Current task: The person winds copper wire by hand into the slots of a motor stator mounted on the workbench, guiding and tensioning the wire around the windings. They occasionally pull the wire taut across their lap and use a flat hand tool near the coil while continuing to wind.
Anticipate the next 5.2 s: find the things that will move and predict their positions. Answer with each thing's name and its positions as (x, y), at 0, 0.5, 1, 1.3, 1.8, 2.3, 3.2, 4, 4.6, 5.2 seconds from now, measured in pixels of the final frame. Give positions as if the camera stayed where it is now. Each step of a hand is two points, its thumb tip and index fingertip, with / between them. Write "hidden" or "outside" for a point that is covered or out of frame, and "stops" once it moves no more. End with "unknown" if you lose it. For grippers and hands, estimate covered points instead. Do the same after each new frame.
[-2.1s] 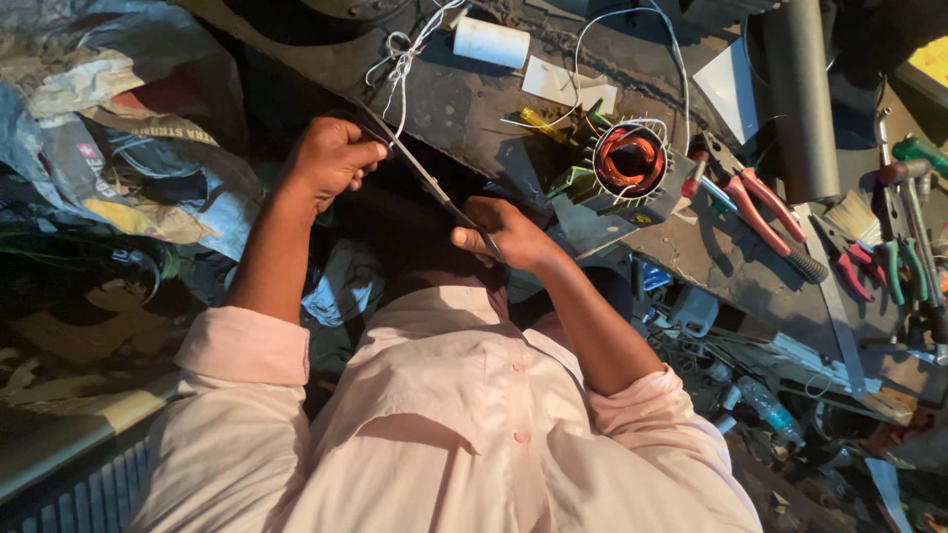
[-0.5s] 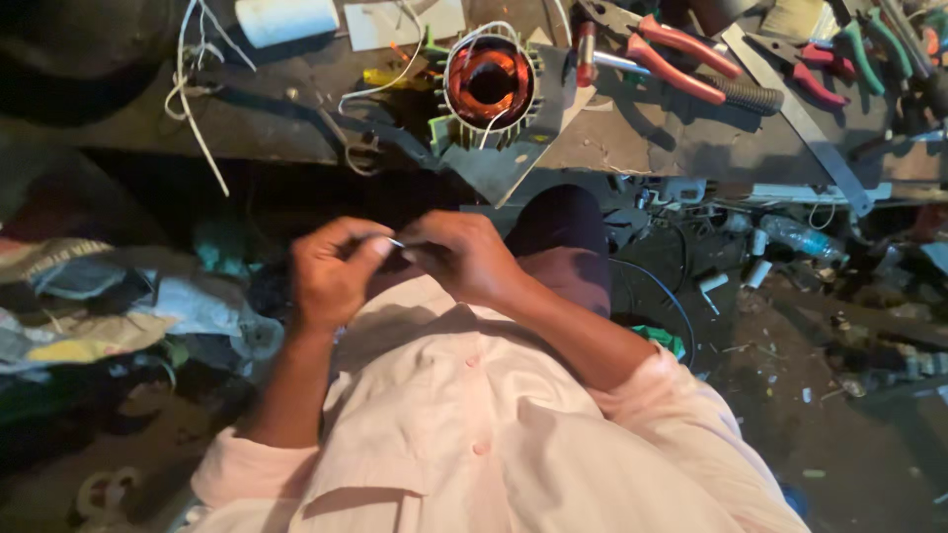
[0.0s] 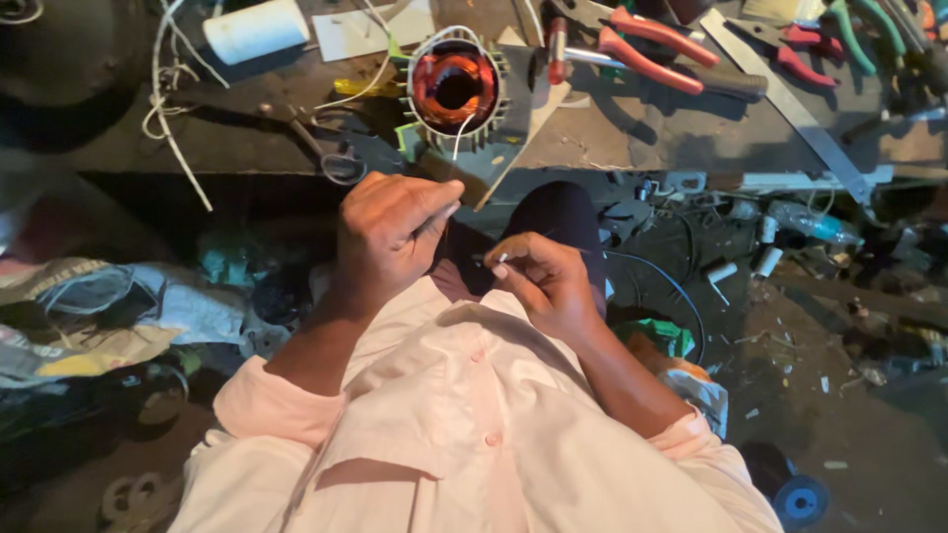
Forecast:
short white insulation sleeve: (502, 259) (589, 276) (621, 291) (627, 292) (627, 293) (619, 298) (619, 287) (601, 290) (580, 269) (566, 246)
thin copper lead wire: (462, 200) (536, 252) (546, 225) (547, 226) (545, 225) (543, 229) (539, 221) (538, 228) (535, 233) (530, 226)
left hand: (456, 207)/(455, 184) (528, 250)/(538, 227) (550, 267)/(559, 248) (555, 262)/(562, 245) (550, 262)/(558, 245) (550, 264)/(558, 250) (543, 261)/(552, 244) (543, 270)/(552, 253) (512, 221)/(522, 191) (514, 229)/(523, 211)
right hand: (496, 269)/(498, 262) (556, 273)/(570, 265) (587, 283)/(607, 276) (595, 279)/(612, 274) (594, 284)/(611, 276) (587, 284)/(605, 278) (588, 273)/(607, 266) (573, 277)/(590, 269) (554, 256)/(570, 256) (540, 230)/(555, 230)

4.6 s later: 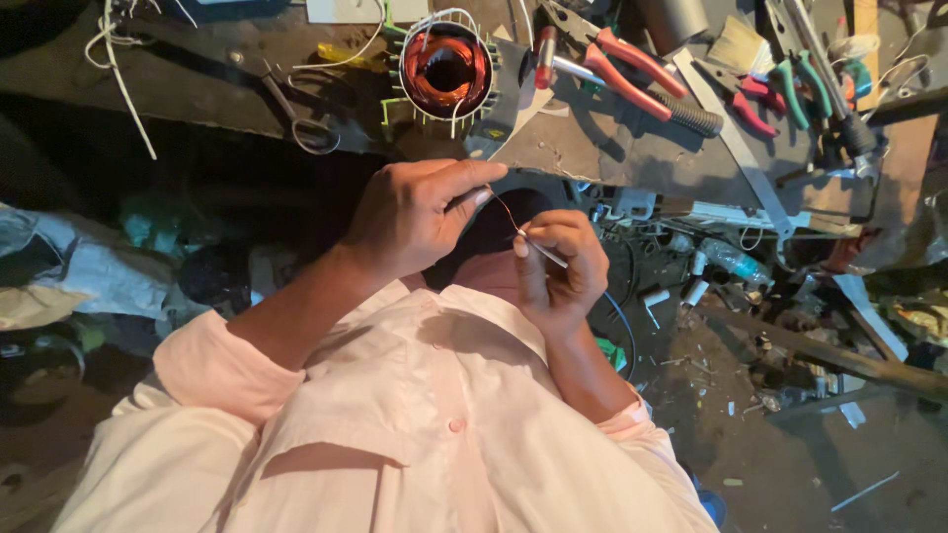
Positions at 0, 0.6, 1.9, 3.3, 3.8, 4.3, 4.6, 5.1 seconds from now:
short white insulation sleeve: (544, 250) (534, 225) (540, 156) (517, 126) (485, 102) (477, 115) (469, 107) (499, 111)
thin copper lead wire: (505, 210) (502, 202) (499, 133) (490, 104) (494, 127) (497, 153) (492, 158) hidden
left hand: (485, 195)/(498, 166) (486, 203)/(497, 185) (462, 127)/(483, 94) (479, 99)/(489, 86) (467, 111)/(487, 83) (514, 210)/(507, 204) (497, 212)/(501, 206) (448, 182)/(445, 128)
right hand: (520, 235)/(536, 236) (511, 207)/(526, 208) (519, 150)/(527, 142) (505, 126)/(514, 117) (487, 113)/(492, 98) (484, 146)/(489, 112) (475, 137)/(479, 113) (493, 148)/(514, 110)

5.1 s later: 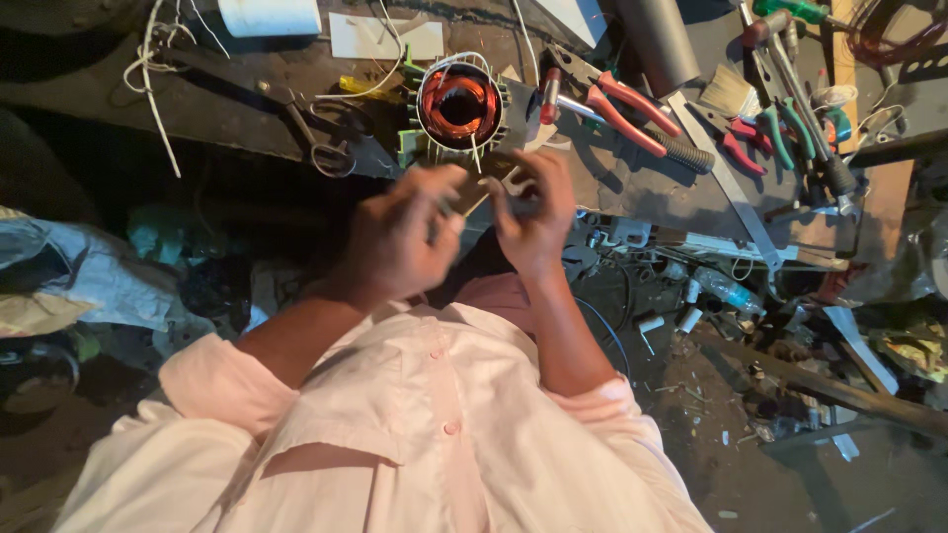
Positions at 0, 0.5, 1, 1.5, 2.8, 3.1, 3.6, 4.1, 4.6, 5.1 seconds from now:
large metal scissors: (292, 108) (292, 108) (292, 108) (254, 145) (305, 135) (305, 135) (305, 135) (305, 135) (299, 135) (286, 137)
motor stator with copper windings: (459, 105) (466, 117) (459, 125) (449, 120) stops
bundle of long white sleeving: (145, 71) (145, 71) (145, 71) (145, 71) outside (130, 54) stops
left hand: (454, 217)/(454, 171) (445, 223)/(421, 161) (380, 237)/(382, 232) (351, 182)/(341, 174) outside (315, 175)/(302, 149) (345, 187)/(326, 164) (356, 197)/(332, 172) (349, 206)/(301, 160) (305, 171)/(304, 192)
right hand: (495, 186)/(515, 153) (499, 194)/(536, 145) (502, 205)/(530, 160) (501, 261)/(522, 223) (571, 281)/(583, 262) (613, 257)/(620, 250) (619, 277)/(623, 268) (623, 266)/(627, 250) (612, 264)/(617, 253) (611, 268)/(614, 259)

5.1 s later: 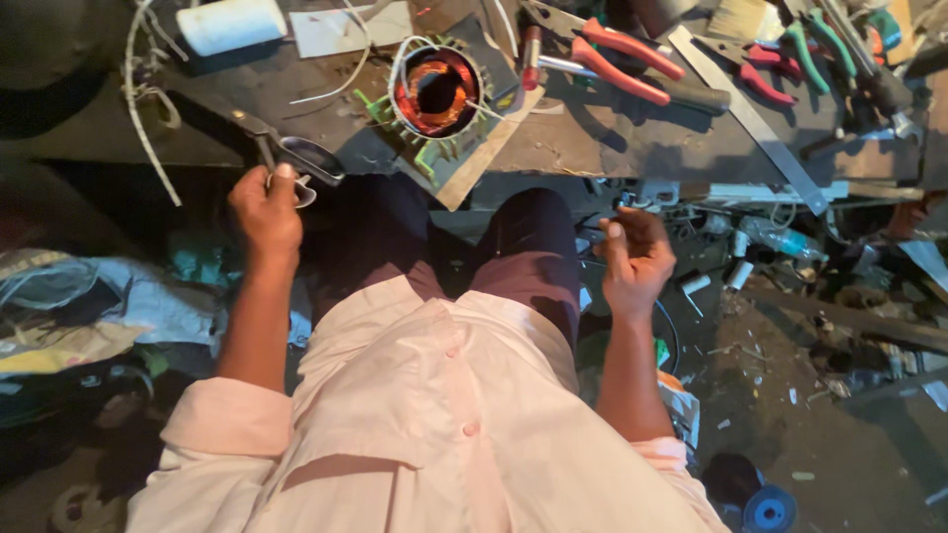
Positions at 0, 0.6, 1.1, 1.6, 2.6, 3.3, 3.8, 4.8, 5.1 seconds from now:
large metal scissors: (259, 133) (246, 49) (223, 56) (233, 60) (160, 76) stops
grey metal cylinder: (662, 12) (662, 12) (662, 12) hidden hidden outside hidden hidden hidden
left hand: (289, 166)/(292, 187) (236, 75)/(225, 84) (294, 162)/(245, 120) (275, 109)/(214, 67) (279, 95)/(261, 87) (286, 67)/(259, 58) (278, 71)/(253, 60) (291, 137)/(281, 122) (293, 135)/(280, 119)
right hand: (616, 224)/(620, 215) (618, 232)/(620, 222) (579, 225)/(585, 212) (581, 241)/(589, 226) (577, 212)/(584, 197) outside unknown

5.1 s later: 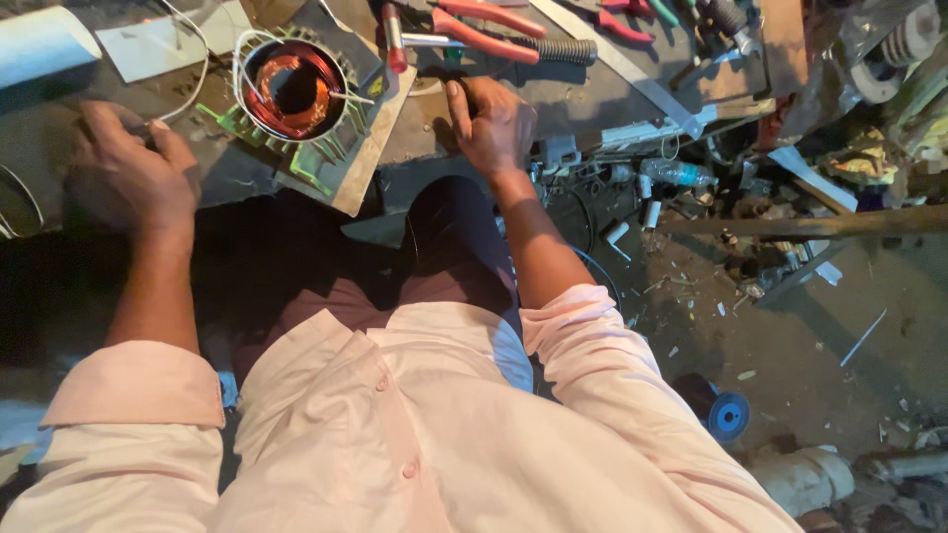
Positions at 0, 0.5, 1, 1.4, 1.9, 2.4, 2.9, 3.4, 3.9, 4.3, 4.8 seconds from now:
left hand: (153, 146)/(129, 129) (154, 129)/(127, 123) (152, 107)/(124, 109) (150, 103)/(122, 104) (143, 99)/(115, 100) (148, 102)/(127, 106) (156, 118)/(134, 118) (152, 137)/(139, 134) (138, 146)/(128, 143) stops
right hand: (451, 83)/(461, 96) (446, 80)/(455, 91) (444, 74)/(455, 89) (437, 69)/(455, 90) (432, 68)/(446, 82) (437, 74)/(453, 93) (439, 77)/(454, 90) (436, 82)/(448, 87) (436, 89)/(446, 91) stops

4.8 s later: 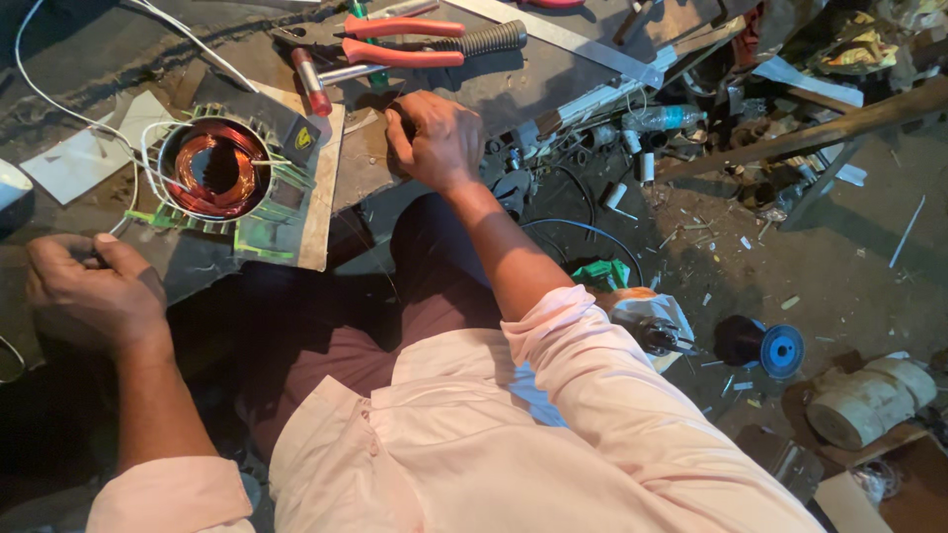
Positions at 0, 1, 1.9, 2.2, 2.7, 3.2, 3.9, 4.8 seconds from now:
flat blade with white handle: (400, 10) (400, 10) (400, 10) (400, 10) hidden hidden (466, 248) (333, 268)
thin copper lead wire: hidden hidden hidden hidden hidden hidden (356, 227) (231, 376)
left hand: (107, 263)/(99, 268) (109, 258)/(98, 263) (103, 223)/(83, 235) (91, 203)/(76, 214) (81, 188)/(63, 199) (88, 228)/(62, 236) (387, 236)/(340, 187) (247, 372)/(293, 358)
right hand: (388, 114)/(399, 115) (388, 111)/(401, 115) (381, 87)/(400, 97) (373, 72)/(394, 82) outside outside (486, 297)/(473, 282) (364, 301)/(351, 283)

